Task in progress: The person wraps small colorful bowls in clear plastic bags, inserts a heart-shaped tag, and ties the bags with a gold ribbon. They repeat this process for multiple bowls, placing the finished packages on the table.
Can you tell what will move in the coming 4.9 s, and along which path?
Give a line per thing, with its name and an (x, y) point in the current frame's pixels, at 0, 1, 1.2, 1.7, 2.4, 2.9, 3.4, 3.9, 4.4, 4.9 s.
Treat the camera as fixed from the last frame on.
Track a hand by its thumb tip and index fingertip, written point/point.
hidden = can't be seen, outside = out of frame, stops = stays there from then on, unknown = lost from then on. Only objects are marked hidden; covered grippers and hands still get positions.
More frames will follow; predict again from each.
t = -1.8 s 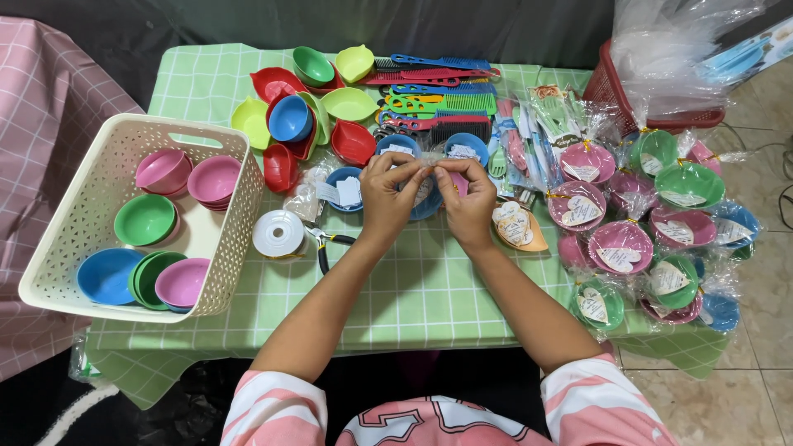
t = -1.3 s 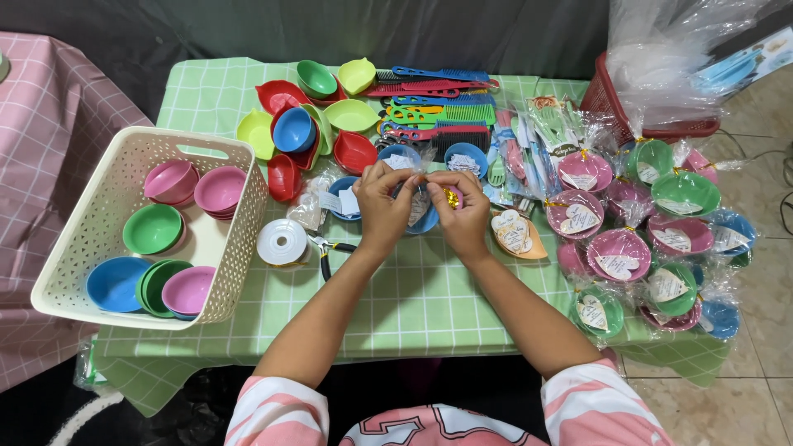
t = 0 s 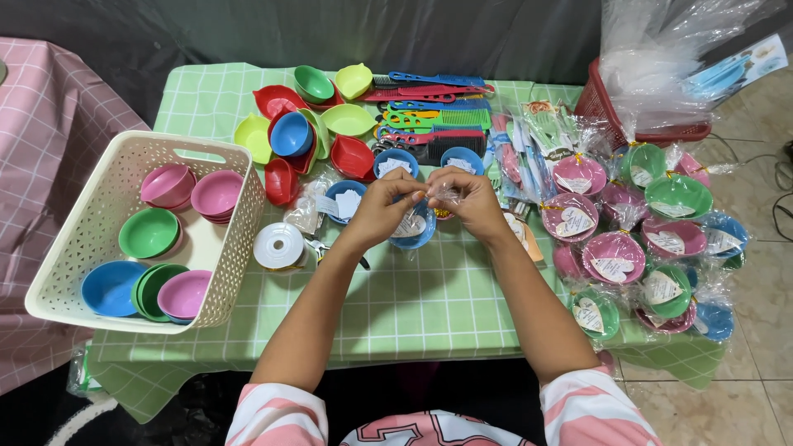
blue bowl in clear bag with heart tag and gold tie: (413, 224) (417, 212) (421, 209) (427, 209) (436, 217) (431, 213) (432, 201) (436, 205) (430, 216) (427, 217)
left hand: (423, 194)/(433, 186) (419, 183)/(423, 177) (420, 182)/(425, 178) (422, 183)/(427, 187) (436, 193)/(437, 193) (436, 194)/(436, 194) (441, 198)/(450, 188) (427, 186)/(430, 178) (429, 185)/(424, 184) (431, 187)/(430, 186)
right hand: (423, 205)/(430, 197) (427, 190)/(433, 182) (427, 188)/(434, 179) (431, 181)/(437, 174) (438, 181)/(447, 171) (435, 181)/(446, 176) (449, 173)/(453, 173) (441, 173)/(446, 164) (429, 182)/(434, 171) (429, 182)/(432, 175)

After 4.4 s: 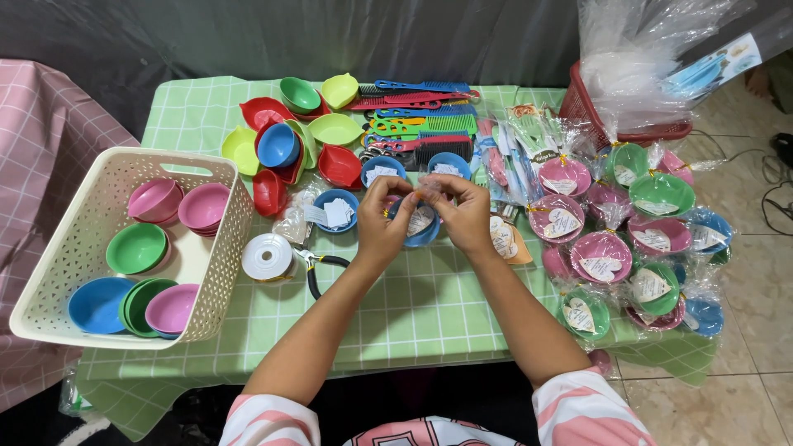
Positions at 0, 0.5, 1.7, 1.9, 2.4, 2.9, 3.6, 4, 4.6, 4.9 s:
blue bowl in clear bag with heart tag and gold tie: (418, 223) (415, 223) (411, 217) (428, 234) (623, 191) (606, 180) stops
clear plastic bag: hidden hidden hidden hidden hidden hidden (653, 74) (678, 50) (428, 177) (427, 175)
left hand: (416, 192)/(411, 191) (419, 193)/(417, 193) (397, 176)/(398, 177) (375, 171)/(385, 174) (429, 208)/(431, 209) (421, 206)/(424, 205) (424, 213)/(423, 207) (422, 205)/(425, 200) (383, 177)/(389, 185) (385, 178)/(394, 181)
right hand: (416, 189)/(420, 178) (417, 189)/(419, 182) (422, 198)/(413, 178) (441, 221)/(426, 201) (647, 178)/(642, 155) (631, 146)/(620, 141) (656, 85)/(661, 88) (696, 30)/(693, 29) (447, 164)/(453, 144) (465, 157)/(466, 149)

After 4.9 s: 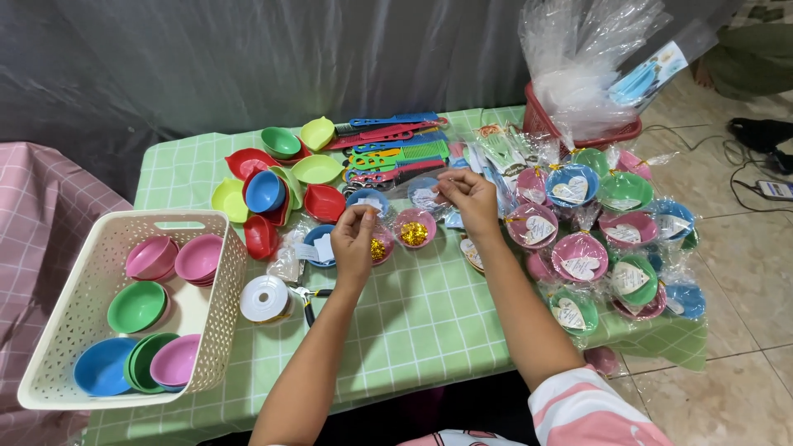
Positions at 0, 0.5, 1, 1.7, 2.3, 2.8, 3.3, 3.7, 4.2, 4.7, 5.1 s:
clear plastic bag: (406, 202) (412, 204) (403, 205) (405, 232) (417, 275) (411, 284) (393, 298) (401, 221) (388, 209) (401, 208) (401, 220)
left hand: (368, 210)/(377, 212) (380, 213)/(367, 210) (372, 219)/(363, 225) (396, 229)/(380, 197) (403, 232)/(397, 225) (398, 233)/(384, 251) (393, 226)/(395, 235) (372, 218)/(376, 220) (349, 201)/(344, 201) (418, 243)/(394, 192) (400, 235)/(385, 194)
right hand: (439, 181)/(440, 174) (447, 178)/(454, 163) (385, 235)/(388, 219) (419, 208)/(423, 195) (404, 224)/(404, 224) (416, 238)/(421, 250) (408, 266)/(404, 259) (430, 199)/(427, 204) (426, 204)/(422, 212) (413, 212)/(405, 217) (401, 232)/(396, 237)

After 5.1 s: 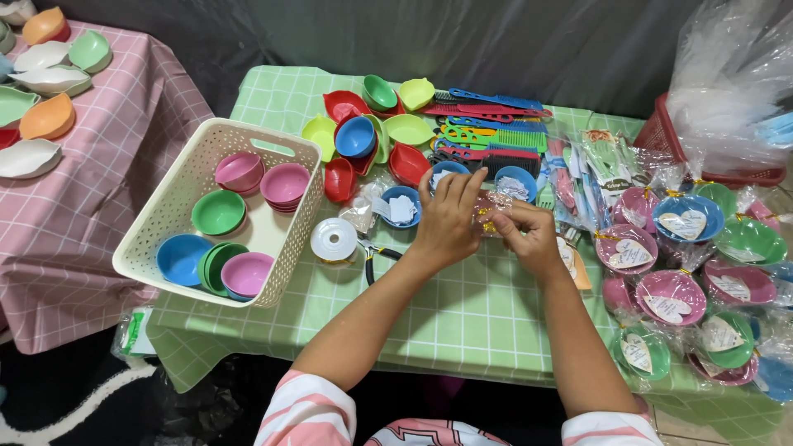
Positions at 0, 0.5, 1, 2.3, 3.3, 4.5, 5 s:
clear plastic bag: (493, 202) (494, 203) (476, 198) (489, 172) (504, 181) (516, 244) (499, 238)
small green bowl: (226, 269) (226, 269) (226, 269) hidden (305, 218) (491, 185) (483, 178)
left hand: (481, 217)/(485, 170) (473, 218)/(478, 170) (473, 214)/(475, 185) (263, 242)/(255, 235) (281, 200)/(300, 175) (476, 193)/(474, 163) (469, 188)/(465, 159)
right hand: (493, 214)/(485, 217) (508, 203)/(502, 213) (455, 176)/(448, 186) (531, 178)/(533, 184) (523, 185)/(508, 189) (512, 179)/(509, 169) (504, 188)/(504, 167)

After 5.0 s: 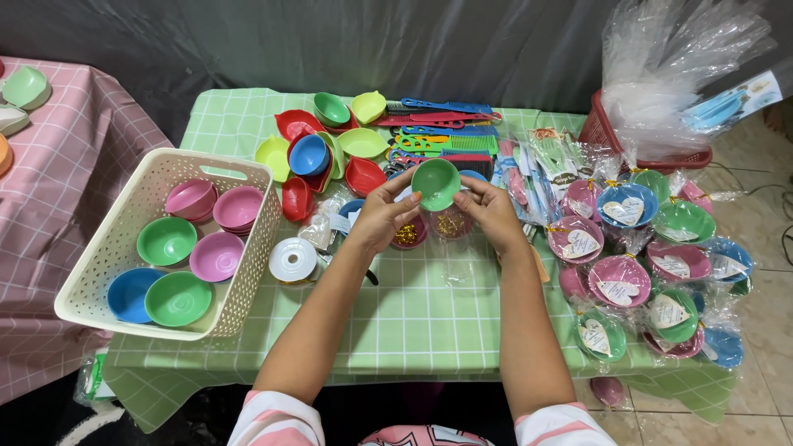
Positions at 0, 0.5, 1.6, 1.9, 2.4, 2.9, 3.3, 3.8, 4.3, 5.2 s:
small green bowl: (435, 185) (441, 191) (436, 193) (440, 197) (440, 198) (443, 204) (438, 198) (440, 193) (439, 185) (440, 186)
white heart-shaped tag: hidden hidden (509, 248) (510, 248) (517, 248) (468, 181) (437, 197) (437, 195) stops
left hand: (421, 196)/(416, 168) (426, 198)/(424, 176) (418, 189)/(424, 174) (422, 191)/(427, 177) (423, 193)/(430, 179) (428, 197)/(435, 178) (423, 194)/(430, 175) (421, 190)/(428, 173) (408, 183)/(416, 170) (418, 185)/(424, 171)
right hand: (455, 193)/(455, 173) (449, 196)/(453, 158) (517, 271)/(515, 250) (515, 266)/(515, 254) (535, 255)/(530, 252) (483, 176)/(482, 162) (461, 183)/(443, 183) (452, 176)/(446, 172) (446, 182)/(444, 153) (453, 169)/(446, 163)

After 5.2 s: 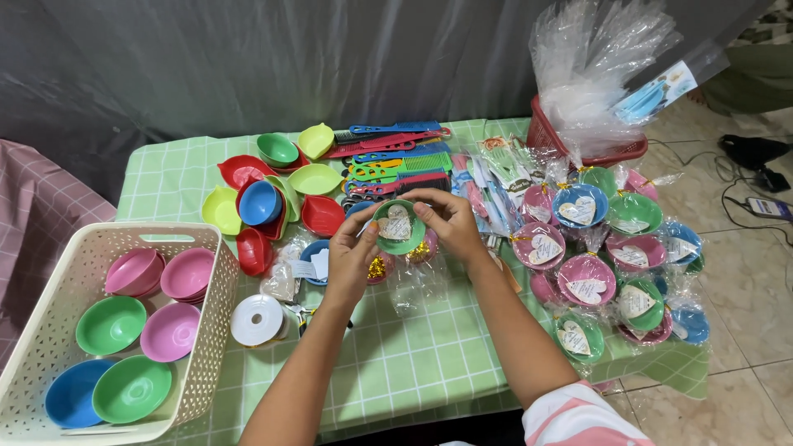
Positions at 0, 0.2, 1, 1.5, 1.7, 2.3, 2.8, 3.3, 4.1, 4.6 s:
clear plastic bag: (411, 266) (409, 267) (407, 270) (401, 267) (395, 267) (385, 274) (394, 263) (405, 253) stops
small green bowl: (398, 227) (396, 232) (399, 250) (400, 272) (395, 272) (384, 280) (394, 270) (405, 260) (402, 264) (403, 267)
white heart-shaped tag: (395, 224) (394, 227) (397, 247) (400, 266) (394, 266) (384, 275) (393, 264) (405, 254) (402, 261) (404, 265)
left hand: (377, 222)/(382, 206) (374, 223)/(375, 213) (376, 226)/(373, 225) (377, 225)/(375, 226) (377, 224)/(375, 224) (374, 222)/(371, 222) (362, 215)/(356, 198) (390, 227)/(395, 224) (394, 232)/(394, 228) (393, 234)/(394, 229)
right hand: (410, 201)/(401, 196) (409, 207)/(406, 204) (406, 215)/(410, 217) (403, 215)/(403, 222) (399, 218)/(394, 220) (380, 249)/(380, 245) (391, 220)/(395, 228) (412, 204)/(414, 213) (409, 203)/(411, 210) (438, 189)/(440, 186)

